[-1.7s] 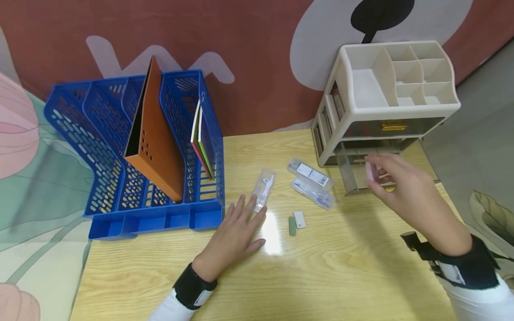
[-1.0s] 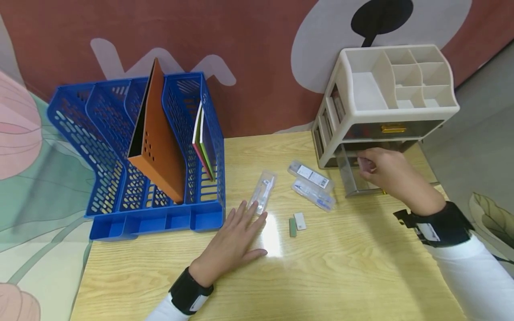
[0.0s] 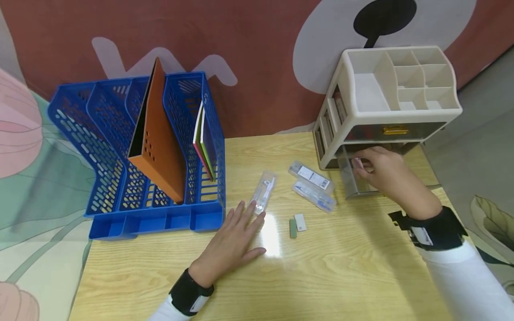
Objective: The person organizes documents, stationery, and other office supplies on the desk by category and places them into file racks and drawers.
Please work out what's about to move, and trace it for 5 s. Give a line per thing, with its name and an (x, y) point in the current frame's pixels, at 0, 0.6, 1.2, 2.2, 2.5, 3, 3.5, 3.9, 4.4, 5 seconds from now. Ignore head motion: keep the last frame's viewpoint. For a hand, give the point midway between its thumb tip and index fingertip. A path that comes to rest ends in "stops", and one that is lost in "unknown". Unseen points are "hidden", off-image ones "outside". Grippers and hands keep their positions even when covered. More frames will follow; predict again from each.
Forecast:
white eraser: (300, 222) (300, 222) (300, 222) hidden hidden hidden hidden (324, 211) (369, 185) (382, 165)
left hand: (266, 231) (264, 226) (266, 218) (271, 214) (270, 214) unknown
right hand: (358, 164) (341, 178) (307, 206) (297, 222) (297, 223) (301, 222) (311, 219) (324, 212) (367, 187) (382, 166)

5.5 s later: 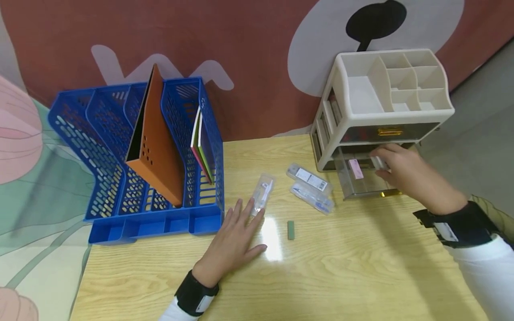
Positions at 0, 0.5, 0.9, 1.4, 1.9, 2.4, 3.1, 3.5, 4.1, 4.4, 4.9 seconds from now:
green eraser: (291, 230) (291, 230) (291, 230) (291, 230) (291, 230) (291, 230) (291, 230) (290, 228) (281, 231) (276, 235) (290, 226)
right hand: (376, 164) (369, 164) (366, 164) (371, 166) (360, 172) (334, 198) (295, 223) (287, 227) (279, 234) (276, 236) (290, 227)

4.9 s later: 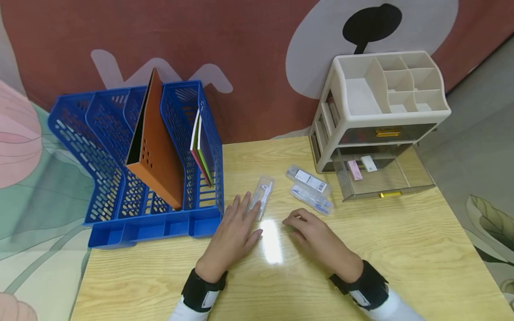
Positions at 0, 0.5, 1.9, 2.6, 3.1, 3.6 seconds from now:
green eraser: (290, 227) (323, 210) (381, 165) (381, 160) stops
left hand: (263, 217) (266, 218) (270, 234) (265, 233) (264, 233) unknown
right hand: (290, 229) (320, 211) (382, 168) (382, 165) (390, 163) (402, 167)

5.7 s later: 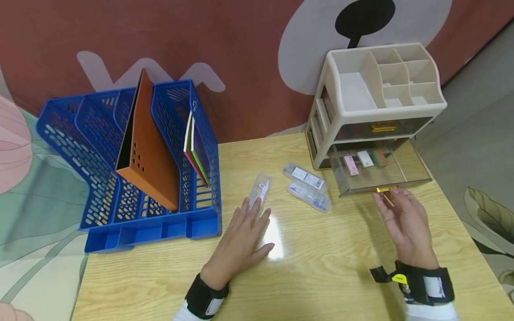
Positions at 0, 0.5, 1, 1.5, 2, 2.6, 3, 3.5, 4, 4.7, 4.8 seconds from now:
smoky transparent middle drawer with gold handle: hidden (377, 166) (374, 158) (369, 149) stops

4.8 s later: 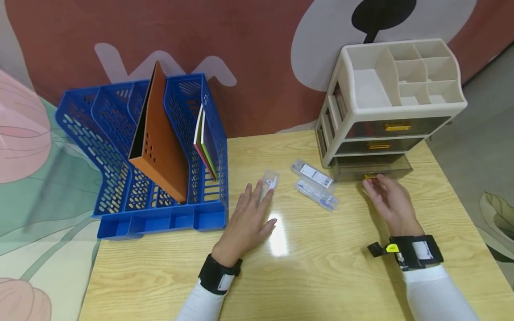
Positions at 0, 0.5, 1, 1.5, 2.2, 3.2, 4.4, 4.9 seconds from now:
smoky transparent bottom drawer with gold handle: (371, 169) (374, 175) stops
clear plastic stationery case with white contents: (267, 187) (267, 187) (267, 187) (267, 187) (268, 189) (272, 192) (301, 204) (309, 206)
right hand: (381, 176) (387, 188) (391, 197) (400, 198) (329, 200) (294, 197) (305, 209) (315, 214)

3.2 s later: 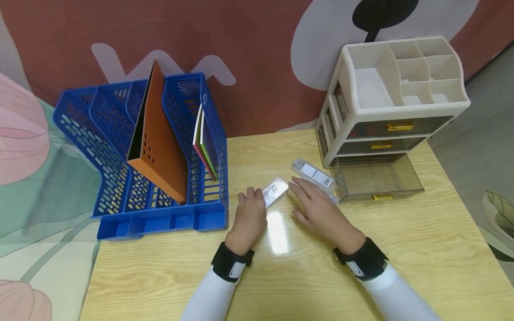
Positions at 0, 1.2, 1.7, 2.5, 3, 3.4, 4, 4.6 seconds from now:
clear plastic stationery case with white contents: (272, 193) (302, 205) (310, 207) (363, 181) (372, 174) (362, 171) (353, 171) (348, 175)
left hand: (263, 203) (293, 202) (298, 203) (271, 207) (264, 215) (260, 219) (257, 223) (254, 223)
right hand: (294, 198) (305, 209) (315, 215) (373, 195) (381, 183) (372, 177) (361, 174) (352, 170)

